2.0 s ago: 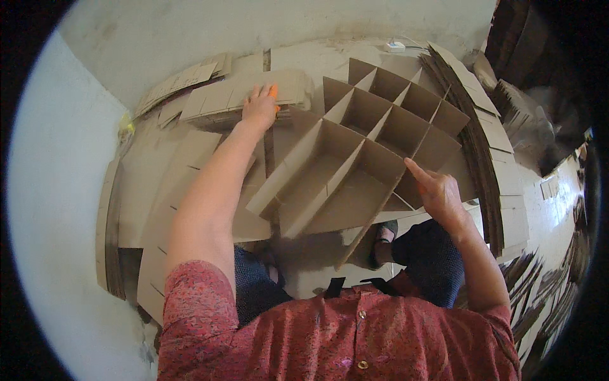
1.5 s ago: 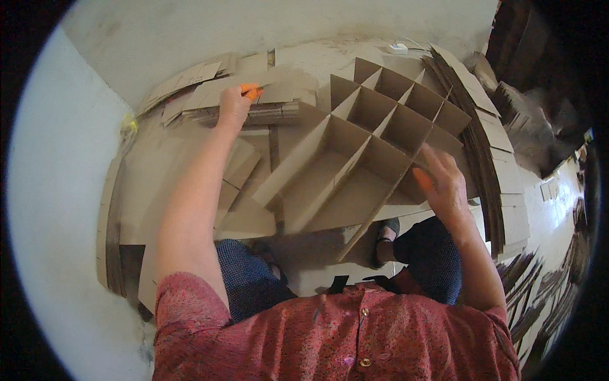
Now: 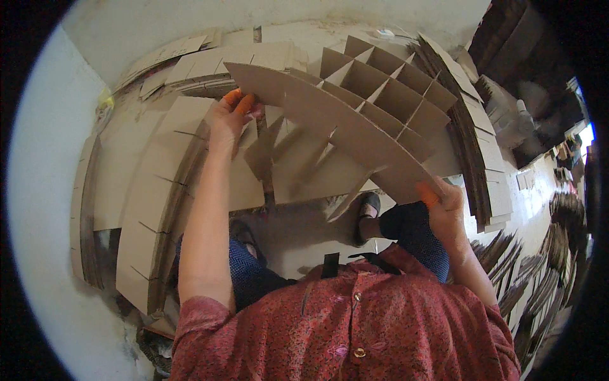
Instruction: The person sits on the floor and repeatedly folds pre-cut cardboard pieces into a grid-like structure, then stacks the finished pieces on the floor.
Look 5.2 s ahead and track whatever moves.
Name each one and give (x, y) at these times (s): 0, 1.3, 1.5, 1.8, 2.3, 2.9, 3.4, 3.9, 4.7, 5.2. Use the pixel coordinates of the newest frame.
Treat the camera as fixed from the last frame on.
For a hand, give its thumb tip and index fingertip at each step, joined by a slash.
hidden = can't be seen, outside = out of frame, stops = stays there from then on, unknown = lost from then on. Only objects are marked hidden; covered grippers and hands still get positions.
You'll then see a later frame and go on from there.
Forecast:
cardboard divider grid: (371, 110) (374, 115) (370, 113) (372, 114) (361, 116) (391, 127) (494, 71) (477, 110) (477, 122) (477, 122)
short slotted cardboard strip: (338, 122) (336, 138) (337, 138) (331, 135) (334, 145) hidden hidden hidden hidden hidden
short slotted cardboard strip: hidden hidden hidden hidden hidden (244, 55) (244, 55) (236, 57) (330, 126) (333, 142)
left hand: (250, 96)/(251, 91) (335, 194)/(334, 185) (297, 167)/(286, 150) (263, 145)/(250, 134) (272, 148)/(263, 141) (367, 198)/(375, 174) (325, 187)/(328, 170) (261, 74)/(261, 54) (317, 195)/(319, 167) (178, 157)/(168, 159)
right hand: (417, 189)/(416, 185) (397, 184)/(396, 179) (401, 189)/(402, 169) (359, 151)/(350, 106) (347, 162)/(334, 132) (377, 166)/(379, 146) (503, 136)/(501, 99) (475, 161)/(478, 139) (380, 177)/(374, 166) (376, 187)/(371, 183)

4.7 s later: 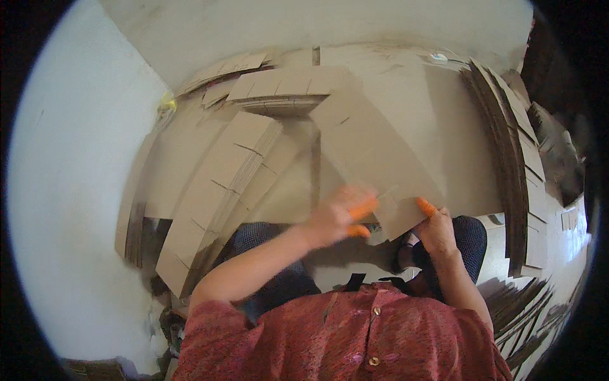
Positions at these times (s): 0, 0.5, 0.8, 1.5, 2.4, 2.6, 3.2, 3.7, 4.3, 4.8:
short slotted cardboard strip: (376, 157) (374, 172) (366, 160) (382, 191) (388, 171) (397, 189) (393, 184) (395, 187) (437, 125) (445, 115)
long slotted cardboard strip: (217, 190) (219, 185) (228, 194) (358, 256) (368, 261) (370, 268) (375, 264) (377, 265) (399, 217) (414, 205)
long slotted cardboard strip: hidden hidden hidden (215, 189) (301, 255) (350, 258) (357, 259) (365, 249) (405, 184) (428, 170)
long slotted cardboard strip: hidden hidden hidden hidden (260, 244) (260, 244) (286, 230) (308, 227) (377, 174) (390, 165)
left hand: (360, 219)/(365, 193) (237, 164)/(227, 165) (272, 161)/(261, 159) (248, 165)/(229, 152) (349, 189)/(343, 185) (367, 192)/(360, 183) (323, 159)/(320, 158) (350, 157)/(344, 157) (327, 100)/(317, 77) (320, 81)/(317, 73)
right hand: (423, 209)/(419, 198) (416, 219)/(412, 214) (414, 221)/(407, 212) (414, 213)/(428, 183) (419, 210)/(412, 188) (420, 215)/(414, 188) (425, 220)/(417, 191) (430, 211)/(417, 185) (459, 143)/(449, 126) (451, 124)/(456, 108)

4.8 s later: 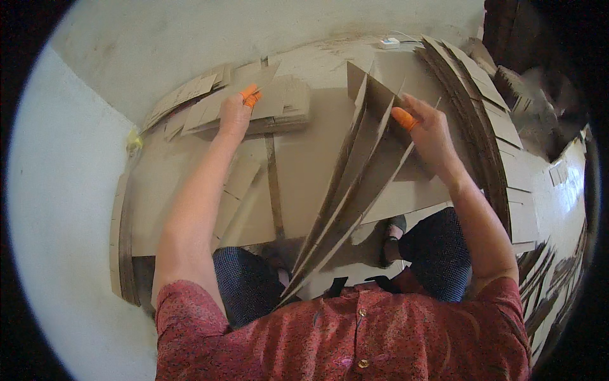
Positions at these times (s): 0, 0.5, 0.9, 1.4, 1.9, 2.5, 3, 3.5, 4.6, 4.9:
short slotted cardboard strip: (388, 105) (402, 115) (413, 124) (426, 135) (426, 135) (426, 135) (426, 135) hidden hidden hidden
long slotted cardboard strip: (369, 208) (369, 222) (369, 222) (369, 222) (369, 222) (369, 222) (369, 222) hidden hidden hidden
long slotted cardboard strip: (357, 181) (360, 214) (360, 214) (360, 214) (352, 215) (349, 213) (335, 208) hidden hidden hidden
long slotted cardboard strip: (338, 171) (326, 181) (304, 190) (313, 190) (313, 190) (313, 190) (317, 199) hidden hidden hidden
cardboard divider grid: hidden hidden hidden hidden hidden hidden hidden (387, 190) (349, 159) (349, 159)
short slotted cardboard strip: (233, 100) (399, 89) (403, 131) (398, 149) (398, 149) (397, 153) (401, 162) (386, 168) (376, 136) (376, 136)
short slotted cardboard strip: hidden (245, 106) (245, 106) (245, 106) (245, 106) (245, 106) (245, 106) (245, 106) (226, 116) (270, 121)
left hand: (258, 99)/(255, 91) (327, 185)/(320, 173) (291, 198)/(289, 187) (297, 187)/(294, 172) (357, 183)/(350, 178) (355, 178)/(346, 179) (349, 158)/(333, 140) (325, 164)/(313, 161) (257, 121)/(257, 113) (285, 143)/(289, 120)
right hand: (397, 113)/(402, 94) (460, 151)/(456, 131) (463, 179)/(459, 165) (444, 190)/(441, 185) (441, 197)/(441, 189) (436, 204)/(435, 198) (440, 209)/(448, 189) (438, 212)/(427, 186) (373, 168)/(364, 155) (383, 149)/(364, 145)

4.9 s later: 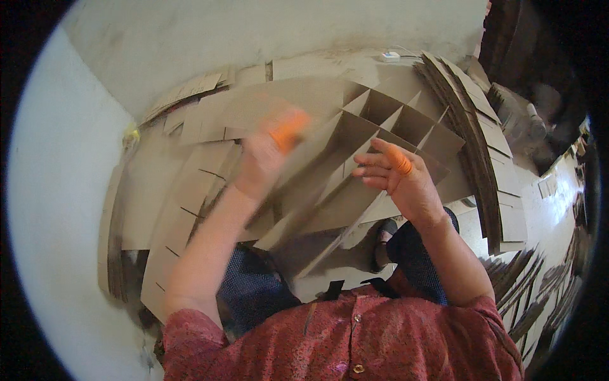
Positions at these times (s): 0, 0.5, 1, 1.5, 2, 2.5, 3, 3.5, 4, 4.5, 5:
cardboard divider grid: (357, 157) (357, 157) (335, 184) (347, 175) (351, 178) (343, 168) (363, 149) stops
short slotted cardboard strip: (285, 114) (355, 135) (371, 136) (364, 149) (357, 163) (346, 175) (372, 151) (375, 150) hidden hidden hidden
short slotted cardboard strip: (219, 119) (219, 119) (219, 119) (219, 119) (219, 119) (219, 119) (219, 119) (219, 115) (328, 151) (308, 173) (315, 190)
left hand: (295, 138)/(301, 117) (231, 244)/(222, 232) (241, 241)/(234, 234) (240, 239)/(233, 234) (240, 238)/(234, 233) (243, 241)/(236, 234) (240, 159)/(228, 144) (248, 126)/(250, 111) (304, 176)/(293, 140) (258, 129)/(257, 119) (252, 141)/(251, 137)
right hand: (388, 148)/(369, 145) (439, 186)/(435, 174) (431, 195)/(431, 191) (430, 200)/(428, 194) (413, 200)/(411, 193) (404, 209)/(403, 191) (426, 185)/(425, 169) (431, 185)/(439, 159) (428, 192)/(423, 177) (415, 222)/(412, 211) (394, 229)/(400, 203)

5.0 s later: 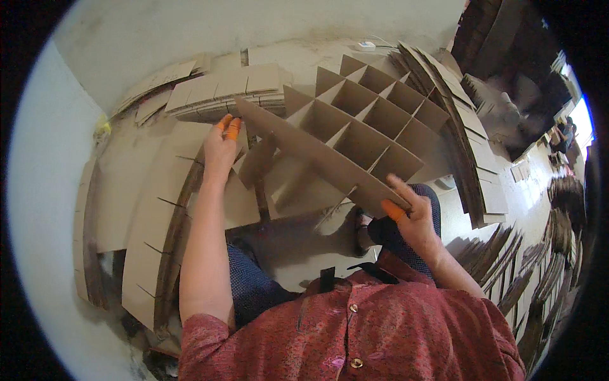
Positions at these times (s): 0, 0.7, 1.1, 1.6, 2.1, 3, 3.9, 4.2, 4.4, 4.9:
cardboard divider grid: (352, 129) (352, 132) (350, 131) (353, 136) (355, 147) (479, 99) (467, 133) (459, 119) (466, 126) (466, 126)
left hand: (235, 122)/(234, 119) (294, 187)/(290, 175) (263, 156)/(249, 138) (272, 158)/(270, 141) (294, 167)/(301, 156) (302, 183)/(299, 170) (296, 183)/(295, 169) (288, 187)/(288, 173) (300, 186)/(300, 173) (261, 119)/(251, 97)
right hand: (385, 204)/(390, 179) (392, 209)/(381, 178) (371, 195)/(369, 154) (338, 173)/(320, 151) (360, 183)/(374, 165) (476, 128)/(475, 105) (460, 161)/(462, 142) (460, 139)/(473, 130) (459, 151)/(473, 132) (358, 223)/(354, 210)

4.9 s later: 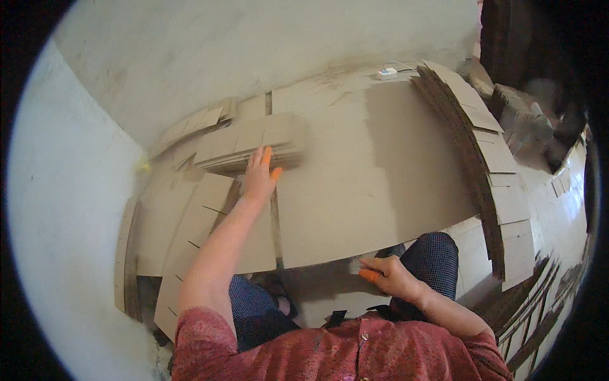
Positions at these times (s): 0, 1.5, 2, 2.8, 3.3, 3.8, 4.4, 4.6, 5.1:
short slotted cardboard strip: (243, 138) (339, 210) (323, 207) (336, 216) (317, 216) (324, 209) (351, 195) (343, 203) (344, 206)
long slotted cardboard strip: (190, 243) (183, 253) (202, 249) (316, 319) (302, 342) (331, 321) (343, 334) (348, 341) (329, 358)
left hand: (279, 171)/(268, 150) (221, 230)/(206, 222) (215, 224)/(212, 224) (336, 259)/(331, 261) (251, 228)/(234, 210) (250, 237)/(242, 221) unknown
right hand: (363, 275)/(361, 262) (387, 252)/(382, 250) (385, 258)/(381, 254) (385, 252)/(384, 245) (347, 243)/(350, 219) (359, 244)/(361, 237) (378, 248)/(378, 234) (373, 250)/(374, 233) (379, 256)/(378, 233)

